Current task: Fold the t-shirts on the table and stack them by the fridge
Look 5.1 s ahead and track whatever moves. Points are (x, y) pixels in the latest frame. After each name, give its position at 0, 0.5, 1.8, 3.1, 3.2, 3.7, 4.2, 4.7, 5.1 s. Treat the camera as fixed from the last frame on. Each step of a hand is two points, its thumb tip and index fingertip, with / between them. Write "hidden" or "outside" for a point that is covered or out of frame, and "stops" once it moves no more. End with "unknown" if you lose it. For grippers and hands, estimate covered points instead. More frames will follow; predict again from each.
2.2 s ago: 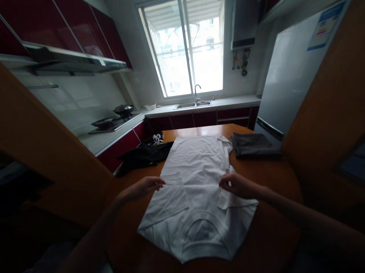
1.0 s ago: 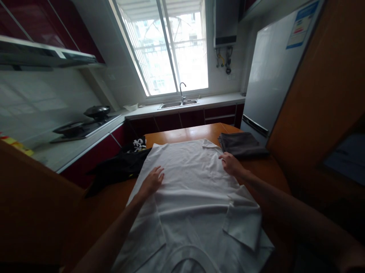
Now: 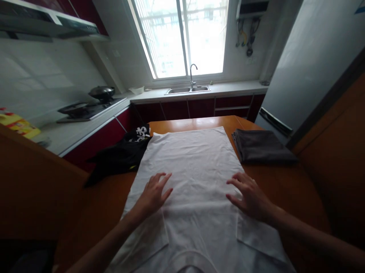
white t-shirt: (195, 173) (195, 173) (188, 179) (191, 176) (193, 181) (194, 187) (194, 184) (190, 190) (190, 207)
left hand: (171, 187)/(172, 174) (155, 244)/(156, 241) (231, 185)/(227, 174) (226, 177)/(226, 169) (227, 187)/(228, 177) (217, 235)/(228, 224) (153, 219)/(156, 199) outside outside
right hand: (227, 194)/(223, 183) (243, 218)/(242, 221) (263, 254)/(251, 240) (269, 256)/(262, 249) (272, 259)/(265, 251) (276, 255)/(270, 253) (228, 216)/(222, 197) outside outside

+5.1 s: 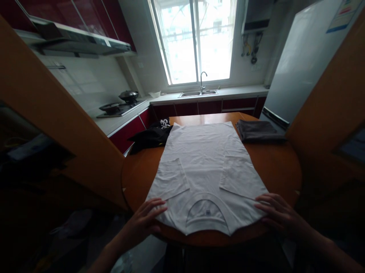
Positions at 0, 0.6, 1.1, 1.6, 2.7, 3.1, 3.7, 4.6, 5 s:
white t-shirt: (205, 154) (205, 159) (203, 150) (204, 147) (207, 161) (207, 178) (204, 167) stops
left hand: (160, 224)/(166, 211) (145, 207)/(154, 206) (171, 152)/(170, 154) (173, 149)/(174, 148) (153, 187)/(156, 190) (147, 178)/(147, 186) (167, 151)/(168, 153) (164, 149)/(162, 151) (172, 150)/(171, 145)
right hand: (264, 215)/(256, 208) (279, 198)/(271, 196) (236, 146)/(238, 150) (235, 143)/(234, 144) (264, 182)/(265, 189) (263, 158)/(267, 165) (230, 142)/(232, 144) (235, 141)/(236, 142) (229, 143)/(228, 138)

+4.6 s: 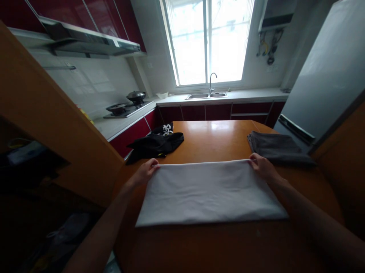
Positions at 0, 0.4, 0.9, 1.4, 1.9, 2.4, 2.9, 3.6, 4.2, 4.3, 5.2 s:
white t-shirt: (208, 191) (208, 190) (209, 187) (200, 193) (184, 193) (178, 192) (178, 191) (179, 190) (284, 140) (287, 136) (269, 145)
left hand: (162, 165)/(160, 167) (171, 166)/(171, 159) (218, 187)/(214, 171) (219, 180)/(217, 169) (182, 182)/(181, 168) (162, 186)/(161, 172) (156, 194)/(157, 179) unknown
right hand: (247, 161)/(248, 161) (240, 164)/(238, 157) (259, 177)/(261, 176) (246, 169)/(245, 161) (200, 182)/(196, 179) (192, 198)/(192, 184) (193, 202)/(192, 187) (203, 172)/(203, 172) (318, 125)/(314, 125) (315, 121)/(312, 120) (277, 133)/(280, 131)

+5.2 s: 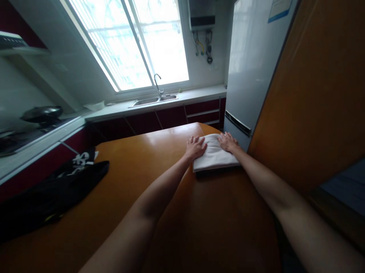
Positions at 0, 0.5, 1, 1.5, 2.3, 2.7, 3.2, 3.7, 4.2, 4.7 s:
black Nike t-shirt: (51, 197) (51, 197) (51, 197) (50, 206) (92, 240) (120, 250) (135, 172) (145, 202) (146, 249) (146, 249)
left hand: (207, 143)/(204, 137) (209, 167)/(204, 155) (199, 176)/(198, 161) (29, 227)/(39, 218) outside outside (74, 205)/(90, 198) outside (67, 258)/(86, 239) (106, 205)/(109, 199)
right hand: (219, 137)/(222, 133) (222, 155)/(224, 146) (220, 165)/(223, 155) (156, 231)/(154, 220) (134, 231)/(123, 217) (159, 264)/(162, 212) (158, 169)/(156, 166) (203, 264)/outside (173, 215)/(169, 206) (173, 188)/(172, 180)

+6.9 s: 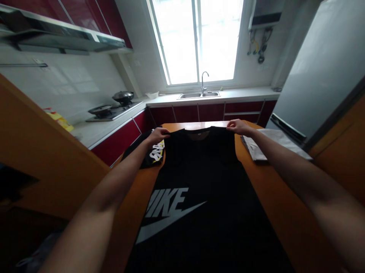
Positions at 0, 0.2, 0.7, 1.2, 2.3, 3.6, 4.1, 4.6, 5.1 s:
black Nike t-shirt: (203, 193) (204, 198) (205, 218) (202, 214) (211, 221) (208, 216) (208, 216) (207, 216) (211, 185)
left hand: (171, 136)/(170, 135) (164, 142)/(164, 140) (156, 204)/(159, 202) unknown
right hand: (224, 130)/(228, 130) (232, 133)/(234, 133) (252, 203)/(244, 201) (236, 159)/(238, 160) (225, 171)/(225, 162) (224, 172)/(223, 161) (221, 170)/(219, 160) (230, 164)/(230, 160) (246, 147)/(244, 145)

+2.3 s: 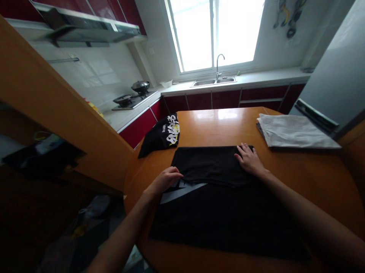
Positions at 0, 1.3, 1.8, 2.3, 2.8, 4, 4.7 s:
black Nike t-shirt: (220, 196) (217, 191) (217, 191) (216, 192) (221, 163) (220, 175) (220, 175)
left hand: (181, 178)/(184, 179) (197, 162)/(198, 152) (198, 158)/(198, 149) (187, 150)/(186, 147) (181, 137)/(181, 136) (220, 167)/(218, 155) (193, 164)/(190, 155)
right hand: (236, 155)/(237, 147) (235, 155)/(235, 146) (232, 153)/(230, 144) (242, 149)/(242, 145) (260, 131)/(258, 129) (225, 166)/(224, 154) (247, 163)/(248, 153)

